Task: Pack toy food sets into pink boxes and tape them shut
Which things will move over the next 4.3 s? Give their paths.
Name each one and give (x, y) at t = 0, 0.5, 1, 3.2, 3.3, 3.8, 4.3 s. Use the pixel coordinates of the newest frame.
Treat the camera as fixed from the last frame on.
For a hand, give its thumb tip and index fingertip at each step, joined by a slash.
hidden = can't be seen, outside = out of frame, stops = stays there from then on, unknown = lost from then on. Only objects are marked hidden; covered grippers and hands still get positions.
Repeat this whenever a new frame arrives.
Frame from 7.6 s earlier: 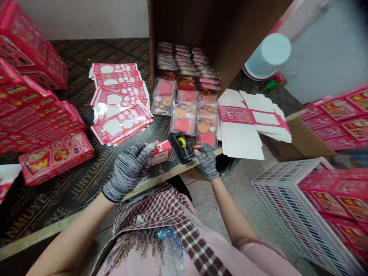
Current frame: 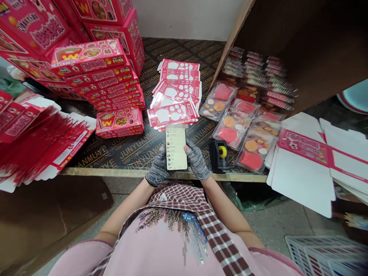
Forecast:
pink toy food box: (173, 115) (173, 115) (173, 115) (173, 115) (173, 115) (170, 113) (181, 134)
left hand: (166, 145)/(178, 143) (168, 146)/(178, 143) (166, 145)/(177, 143) (61, 74)/(79, 75) unknown
right hand: (182, 146)/(178, 144) (179, 145)/(177, 135) (177, 150)/(176, 135) (179, 142)/(179, 135) (177, 130)/(180, 122) (186, 110)/(193, 103) (201, 133)/(208, 115)

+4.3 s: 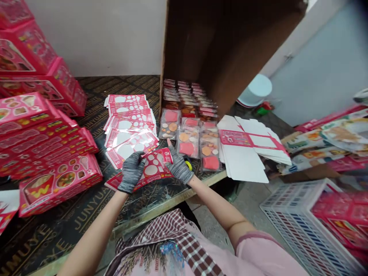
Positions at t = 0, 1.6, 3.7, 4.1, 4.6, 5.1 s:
pink toy food box: (147, 169) (123, 190) (159, 185) (160, 187) stops
left hand: (146, 160)/(147, 154) (145, 203)/(140, 177) (148, 181)/(150, 171) (156, 183)/(153, 177) (155, 188)/(154, 180) (148, 196)/(156, 184)

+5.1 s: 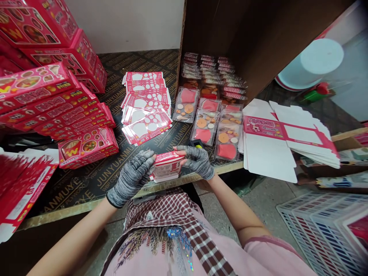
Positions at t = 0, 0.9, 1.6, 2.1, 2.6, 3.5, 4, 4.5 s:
pink toy food box: (167, 165) (171, 167) (182, 155) (182, 154) (181, 154) (175, 150) (173, 156) (171, 159)
left hand: (152, 168)/(160, 158) (165, 167)/(170, 156) (173, 155)/(182, 147) (172, 152)/(181, 144) (170, 154)/(179, 146) (165, 144)/(163, 134) (159, 147)/(164, 144) (160, 148)/(158, 141)
right hand: (179, 159)/(175, 154) (177, 166)/(174, 158) (206, 163)/(205, 164) (206, 171)/(206, 173) (199, 164)/(191, 160) (176, 166)/(164, 174) (184, 136)/(178, 132) (186, 139)/(179, 134)

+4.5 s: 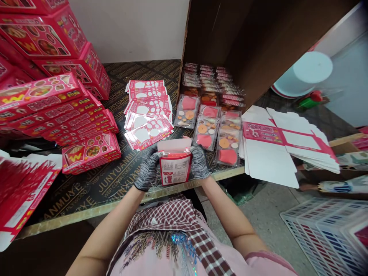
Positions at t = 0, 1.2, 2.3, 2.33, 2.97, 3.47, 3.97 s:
pink toy food box: (175, 164) (185, 163) (185, 163) (185, 163) (187, 162) (156, 160) hidden
left hand: (164, 153)/(161, 146) (175, 166)/(184, 159) (178, 165)/(186, 158) (178, 165)/(186, 158) (183, 164)/(185, 160) (139, 170)/(131, 155) unknown
right hand: (188, 145)/(182, 140) (212, 166)/(213, 166) (205, 171)/(192, 166) (202, 171)/(188, 166) (190, 169)/(193, 164) (166, 167)/(164, 160) (151, 153)/(153, 142)

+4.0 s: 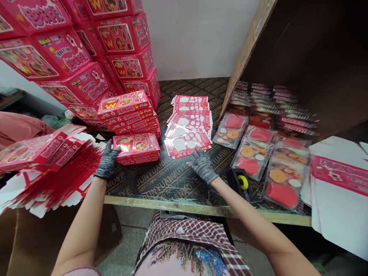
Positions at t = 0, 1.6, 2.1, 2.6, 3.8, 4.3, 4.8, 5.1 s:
pink toy food box: (187, 143) (188, 157) (189, 162) (191, 166) (205, 173) (214, 169) (221, 179) (217, 179)
clear toy food tray: (231, 130) (232, 123) (242, 136) (251, 148) (240, 194) (211, 140) hidden hidden
right hand: (186, 162)/(189, 152) (210, 129)/(212, 124) (252, 130)/(243, 128) (263, 141)/(267, 136) (251, 193)/(243, 167) (219, 175)/(218, 170) (238, 166)/(231, 160) (233, 168)/(227, 158)

